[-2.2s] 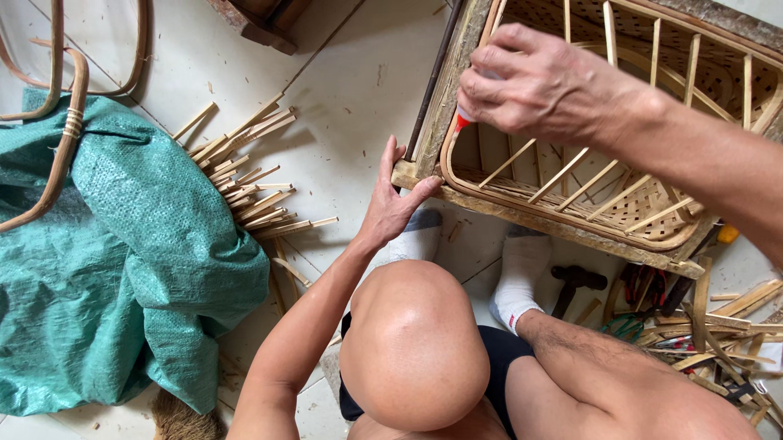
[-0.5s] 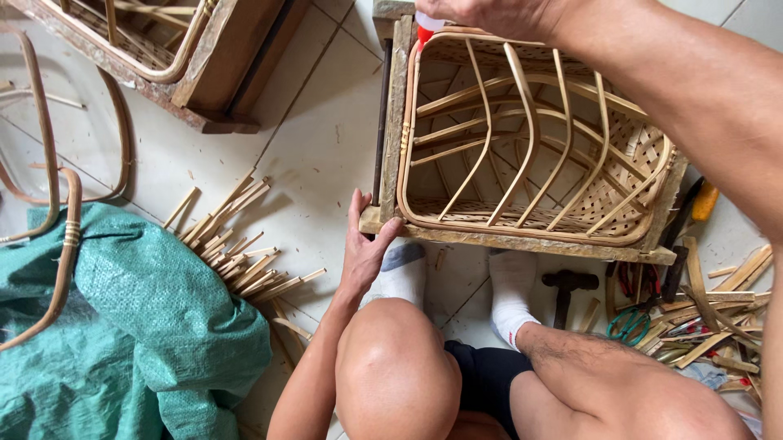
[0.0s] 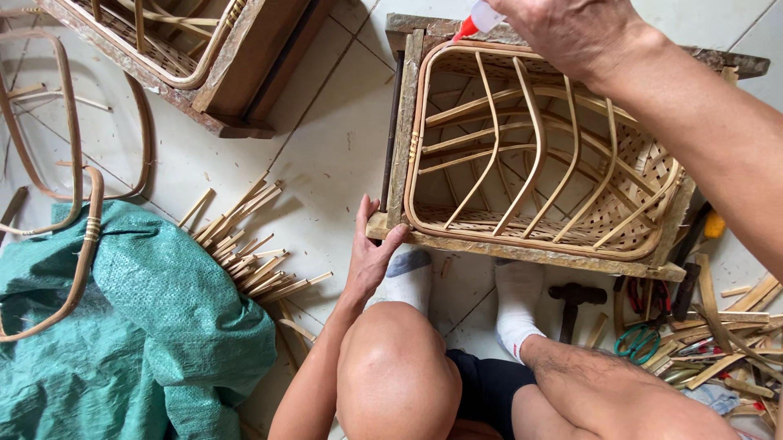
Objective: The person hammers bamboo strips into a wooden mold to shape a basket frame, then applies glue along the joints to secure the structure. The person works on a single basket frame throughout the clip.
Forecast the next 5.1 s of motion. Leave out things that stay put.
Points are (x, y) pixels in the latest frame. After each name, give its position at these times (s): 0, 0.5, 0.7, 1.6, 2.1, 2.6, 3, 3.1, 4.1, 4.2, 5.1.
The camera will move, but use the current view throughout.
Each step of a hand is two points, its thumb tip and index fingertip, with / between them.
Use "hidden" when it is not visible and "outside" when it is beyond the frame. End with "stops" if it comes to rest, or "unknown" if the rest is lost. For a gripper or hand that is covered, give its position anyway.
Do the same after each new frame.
small glue bottle with red nozzle: hidden hidden (515, 43) (568, 56) (639, 71) (607, 64) (722, 76) (724, 84) (722, 194) (707, 220) (704, 227)
left hand: (402, 228)/(364, 196) (402, 229)/(363, 196) (402, 229)/(364, 196) (401, 226)/(364, 196) (401, 226)/(366, 195) (400, 225)/(364, 195) (400, 225)/(365, 194) (400, 225)/(365, 194) (398, 221)/(365, 190) (401, 220)/(367, 189) (394, 209)/(373, 184)

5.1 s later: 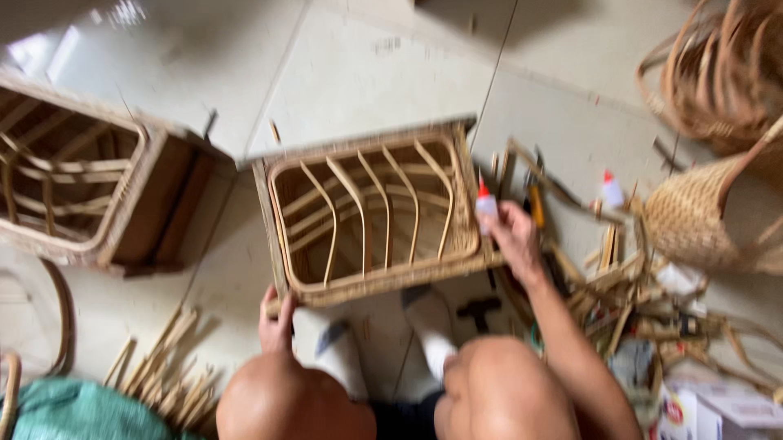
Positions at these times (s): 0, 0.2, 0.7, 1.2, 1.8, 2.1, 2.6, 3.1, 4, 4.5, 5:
small glue bottle with red nozzle: (487, 209) (480, 215) (478, 212) (490, 257) (497, 280) (496, 228) (477, 204) (478, 167) (463, 128) (405, 137) (389, 139)
left hand: (290, 295)/(273, 284) (284, 303)/(273, 291) (283, 307)/(273, 293) (283, 305)/(275, 292) (285, 306)/(276, 292) (285, 304)/(274, 291) (286, 307)/(274, 294) (288, 305)/(275, 293) (291, 304)/(268, 297) (285, 294)/(257, 287) (287, 294)/(255, 287)
right hand: (482, 210)/(485, 207) (477, 213)/(480, 217) (478, 213)/(482, 219) (489, 256)/(492, 262) (496, 278)/(499, 283) (493, 235)/(497, 233) (475, 203)/(481, 208) (474, 179)/(483, 165) (465, 137)/(468, 123) (412, 147)/(409, 134) (398, 142)/(395, 133)

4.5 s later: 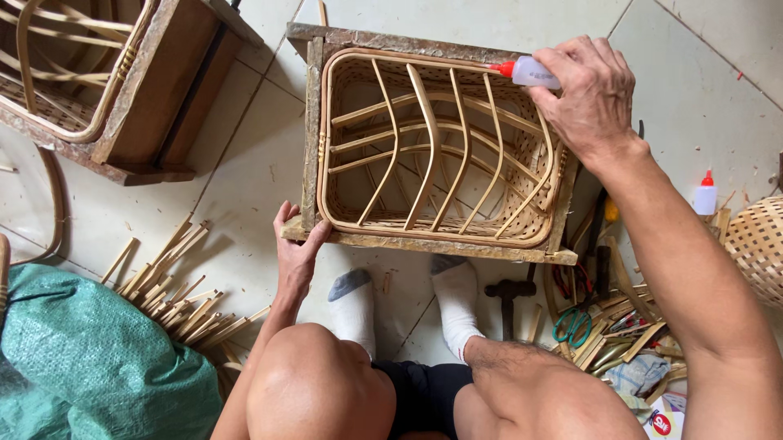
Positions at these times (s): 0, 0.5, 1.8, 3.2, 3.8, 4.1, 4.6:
small glue bottle with red nozzle: (530, 72) (506, 67) (409, 245) (460, 250) (545, 258) (545, 259) (564, 262)
right hand: (533, 89)/(539, 69) (516, 76)/(519, 62) (410, 256)/(409, 233) (467, 262)/(466, 237) (545, 273)/(553, 247) (549, 271)/(555, 248) (570, 271)/(575, 251)

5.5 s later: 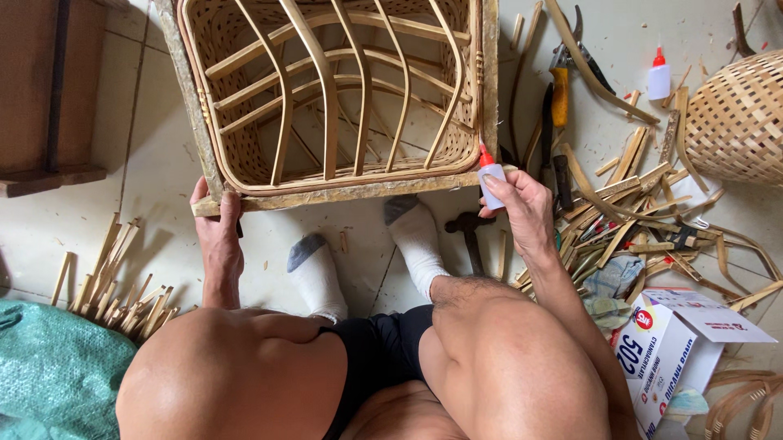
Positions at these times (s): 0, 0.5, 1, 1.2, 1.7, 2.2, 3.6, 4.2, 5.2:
small glue bottle with red nozzle: (492, 181) (494, 153) (486, 143) (485, 140) (515, 101) (472, 70) (155, 129) (157, 98) outside
left hand: (229, 195)/(206, 178) (228, 194)/(206, 176) (235, 195)/(210, 178) (237, 190)/(207, 174) (233, 182)/(205, 170) (225, 185)/(211, 171) (149, 185)/(150, 169) (152, 182)/(152, 168) (160, 174)/(162, 163)
right hand: (494, 181)/(487, 182) (495, 150)/(494, 159) (485, 142)/(488, 152) (485, 141)/(488, 150) (505, 115)/(513, 100) (459, 92)/(474, 55) (160, 109)/(128, 112) (153, 72)/(133, 72) outside

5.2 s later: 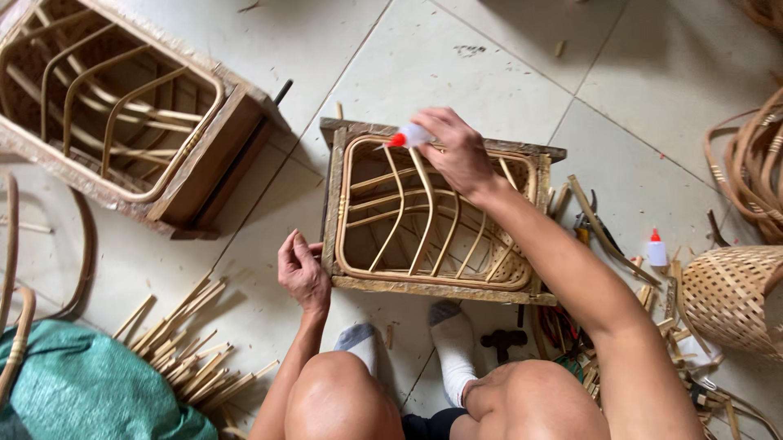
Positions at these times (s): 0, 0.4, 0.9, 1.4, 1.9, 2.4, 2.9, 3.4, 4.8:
small glue bottle with red nozzle: (414, 134) (617, 199) (604, 270) (600, 263) (597, 263) (591, 262) (589, 261) (590, 261) (692, 188)
left hand: (300, 238)/(299, 231) (305, 232)/(304, 225) (310, 229)/(311, 225) (313, 231)/(313, 226) (316, 230)/(316, 225) (317, 228)/(317, 222) (317, 229)/(316, 222) (319, 228)/(319, 221) (311, 193)/(310, 185)
right hand: (412, 144)/(412, 124) (594, 207)/(610, 192) (590, 267)/(606, 260) (585, 259)/(603, 253) (580, 260)/(600, 255) (578, 260)/(596, 255) (576, 259)/(595, 253) (574, 257)/(592, 252) (672, 184)/(695, 180)

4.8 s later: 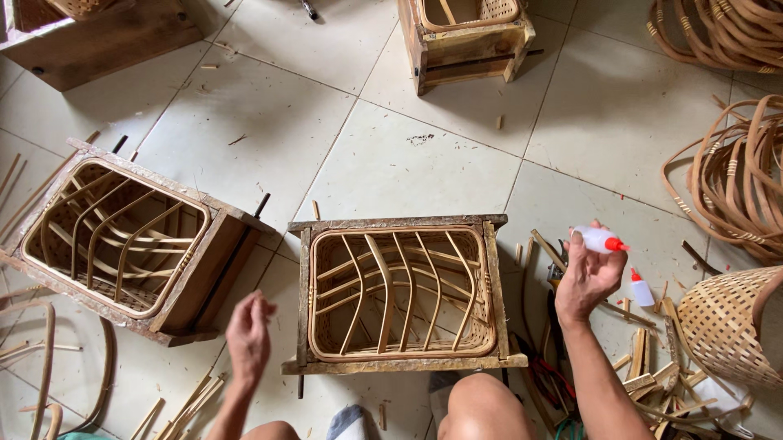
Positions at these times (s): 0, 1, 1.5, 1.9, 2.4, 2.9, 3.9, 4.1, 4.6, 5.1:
small glue bottle with red nozzle: (597, 240) (542, 281) (538, 284) (535, 285) (576, 312) (525, 316) (418, 222) (409, 217) (399, 213) (391, 211)
left hand: (262, 300)/(265, 291) outside outside outside outside (300, 342)/(271, 318) (296, 338)/(256, 322) stops
right hand: (576, 239)/(599, 231) (522, 281)/(545, 271) (520, 287)/(541, 278) (517, 288)/(538, 280) (552, 308)/(579, 300) (507, 313)/(529, 305) (428, 235)/(423, 220) (419, 225)/(410, 209) (413, 217)/(404, 205) (403, 212)/(399, 206)

